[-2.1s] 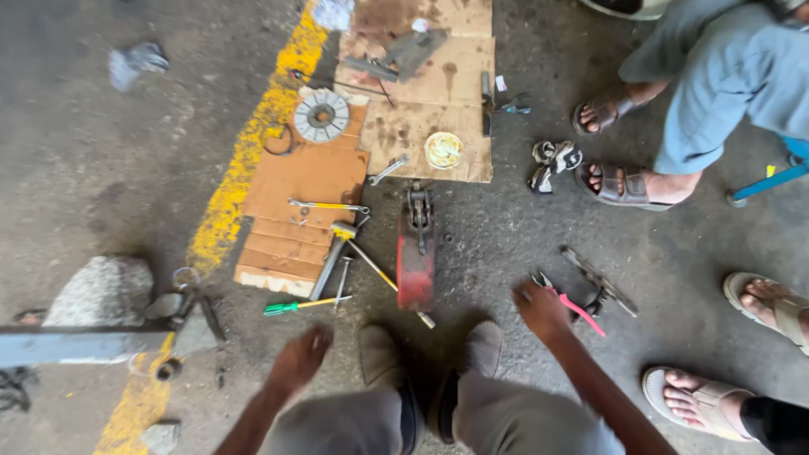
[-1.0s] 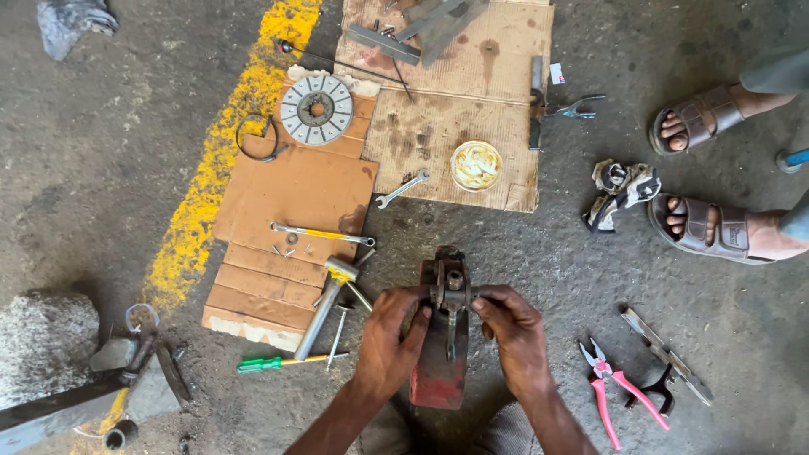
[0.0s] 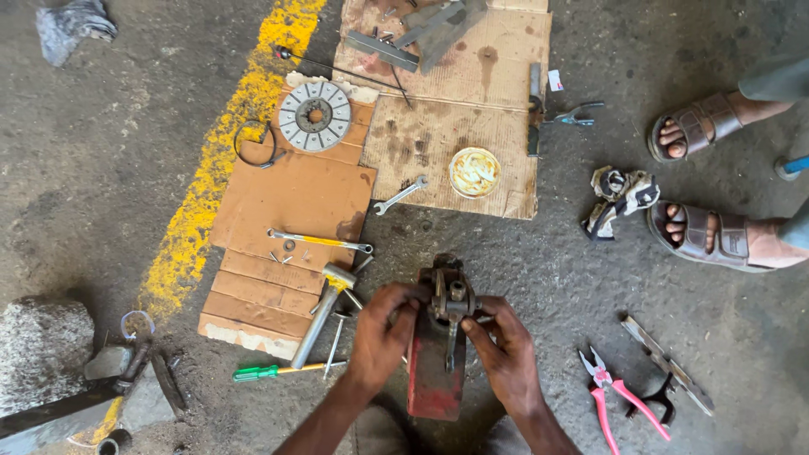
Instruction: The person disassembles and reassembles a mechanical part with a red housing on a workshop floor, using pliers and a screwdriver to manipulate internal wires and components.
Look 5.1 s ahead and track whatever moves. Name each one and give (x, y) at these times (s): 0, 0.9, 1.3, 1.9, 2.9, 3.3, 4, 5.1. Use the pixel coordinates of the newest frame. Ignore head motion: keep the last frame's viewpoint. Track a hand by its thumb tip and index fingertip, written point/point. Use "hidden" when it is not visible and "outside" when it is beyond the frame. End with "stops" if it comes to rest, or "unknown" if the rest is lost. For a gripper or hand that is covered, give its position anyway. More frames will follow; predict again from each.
left hand: (408, 307)/(422, 293) (423, 239)/(429, 219) (420, 240)/(408, 234) (428, 318)/(420, 311) (431, 318)/(426, 302) (359, 277)/(352, 270) (306, 248)/(298, 242) (470, 345)/(421, 292)
right hand: (465, 324)/(467, 308) (510, 298)/(501, 287) (502, 308)/(494, 297) (476, 322)/(475, 309) (475, 322)/(476, 313) (504, 311)/(498, 300) (536, 284)/(534, 269) (486, 312)/(479, 307)

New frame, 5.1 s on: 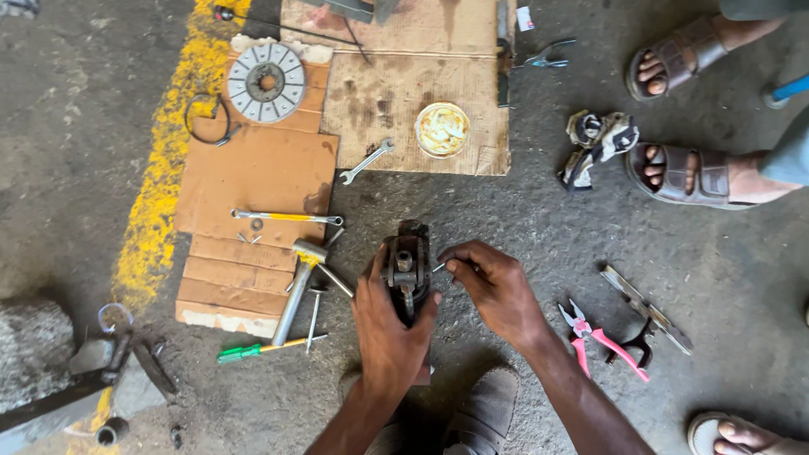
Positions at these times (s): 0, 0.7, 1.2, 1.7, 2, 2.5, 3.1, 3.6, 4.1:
red metal housing with linkage: (408, 301) (412, 296) (415, 299) (417, 299) (414, 310) (428, 299) (423, 300) (424, 310) (423, 309)
pink-handled pliers: (585, 332) (585, 332) (585, 332) (585, 332) (585, 332) (585, 332) (592, 336) (547, 329) (487, 329)
left hand: (434, 299)/(380, 249) (429, 287)/(388, 247) (431, 288)/(390, 247) (428, 298)/(390, 248) (399, 306)/(386, 251) (455, 214)/(468, 223) (447, 235)/(454, 243) (456, 222)/(459, 256) (442, 205)/(449, 244)
right hand: (449, 265)/(443, 260) (439, 259)/(432, 259) (441, 262)/(433, 257) (452, 279)/(443, 279) (452, 276)/(439, 272) (571, 318)/(586, 293) (587, 351)/(607, 326) (540, 344)/(535, 336) (485, 347)/(482, 348)

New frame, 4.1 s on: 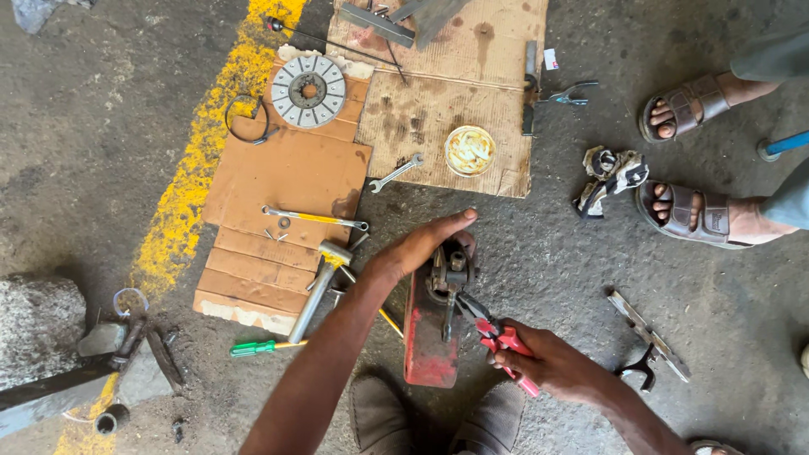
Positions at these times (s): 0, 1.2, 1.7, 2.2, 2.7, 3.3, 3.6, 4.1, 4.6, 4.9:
pink-handled pliers: (498, 336) (503, 318) (524, 274) (502, 325) (498, 307) (490, 302) (495, 302) (524, 271) (486, 326) (479, 345)
left hand: (469, 213)/(468, 252) (471, 214)/(469, 250) (470, 215)/(469, 252) (472, 215)/(467, 257) (474, 215)/(469, 254) (473, 216)/(470, 254) (474, 216)/(471, 254) (472, 216)/(467, 255) (473, 212)/(481, 227) (474, 209)/(481, 218)
right hand: (497, 353)/(492, 355) (519, 337)/(514, 332) (545, 299)/(530, 308) (528, 347)/(532, 346) (525, 337)/(539, 340) (522, 336)/(536, 339) (525, 335)/(536, 342) (552, 303)/(546, 300) (533, 312)/(517, 270) (529, 303)/(523, 266)

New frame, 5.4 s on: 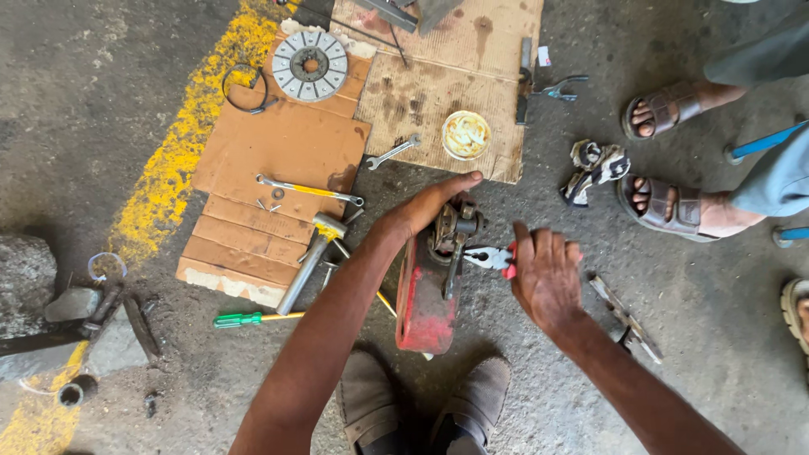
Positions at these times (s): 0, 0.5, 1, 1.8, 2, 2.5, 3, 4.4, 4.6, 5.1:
pink-handled pliers: (507, 259) (512, 263) (519, 262) (522, 266) (519, 266) (513, 270) (506, 267) (512, 261) (513, 271) (509, 272)
left hand: (477, 178)/(475, 186) (478, 176)/(476, 195) (478, 178)/(478, 194) (472, 178)/(472, 189) (472, 176)/(473, 188) (478, 176)/(471, 207) (478, 176)/(485, 214) (473, 169)/(498, 196) (472, 171)/(496, 197) (474, 171)/(493, 206)
right hand: (518, 263)/(520, 225) (526, 274)/(527, 254) (523, 282)/(523, 270) (514, 279)/(511, 266) (510, 276)/(513, 259) (519, 284)/(511, 242) (524, 282)/(511, 248) (508, 292)/(508, 283) (505, 292)/(505, 285) (502, 294)/(503, 294)

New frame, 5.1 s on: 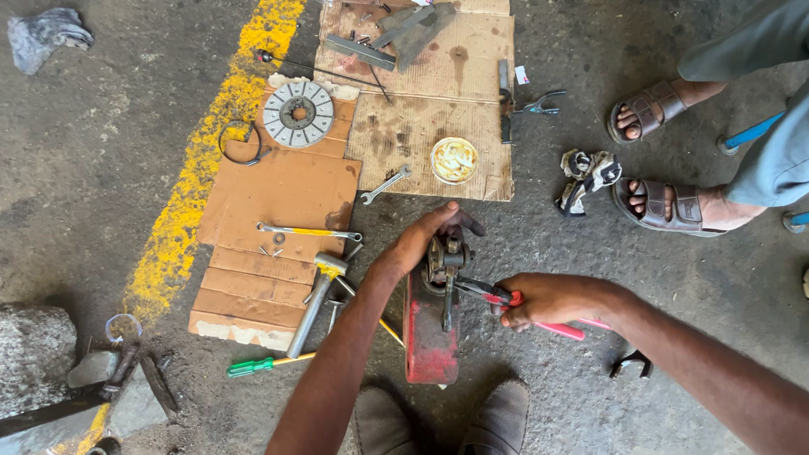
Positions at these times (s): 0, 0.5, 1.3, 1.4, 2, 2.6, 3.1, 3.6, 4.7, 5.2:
red metal housing with linkage: (434, 311) (433, 310) (434, 309) (431, 309) (437, 310) (438, 297) stops
left hand: (455, 203)/(481, 235) (454, 203)/(469, 237) (452, 204)/(466, 235) (452, 205)/(467, 238) (456, 212)/(473, 246) stops
right hand: (500, 321)/(501, 320) (499, 311)/(500, 306) (515, 320)/(508, 313) (515, 331)/(510, 323) (518, 315)/(513, 320) (520, 313)/(517, 323) (512, 317)/(521, 323) (515, 324)/(507, 329) (514, 318)/(499, 330) (503, 319)/(502, 331)

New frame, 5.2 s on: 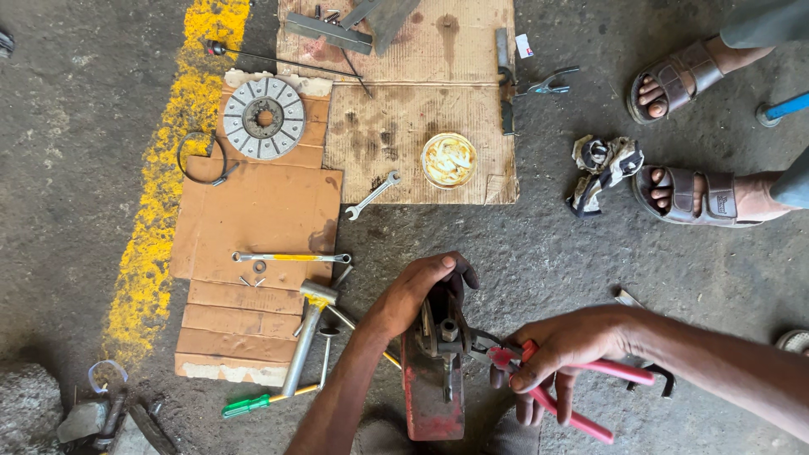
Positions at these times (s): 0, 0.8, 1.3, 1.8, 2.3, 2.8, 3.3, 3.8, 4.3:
pink-handled pliers: (509, 359) (520, 367) (532, 372) (518, 363) (508, 352) (510, 348) (515, 345) (516, 361) (528, 346)
left hand: (449, 259)/(470, 289) (453, 266)/(468, 296) (472, 296)/(468, 306) (469, 290)/(453, 309) (460, 288)/(448, 311) (458, 280)/(454, 309) (461, 280)/(452, 308) (459, 277)/(453, 308) (446, 269)/(451, 298)
right hand: (513, 382)/(511, 384) (533, 399)/(529, 396) (545, 404)/(540, 395) (530, 396)/(518, 391) (526, 383)/(512, 381) (519, 379)/(520, 375) (529, 371)/(520, 362) (551, 405)/(540, 387) (571, 376)/(513, 329)

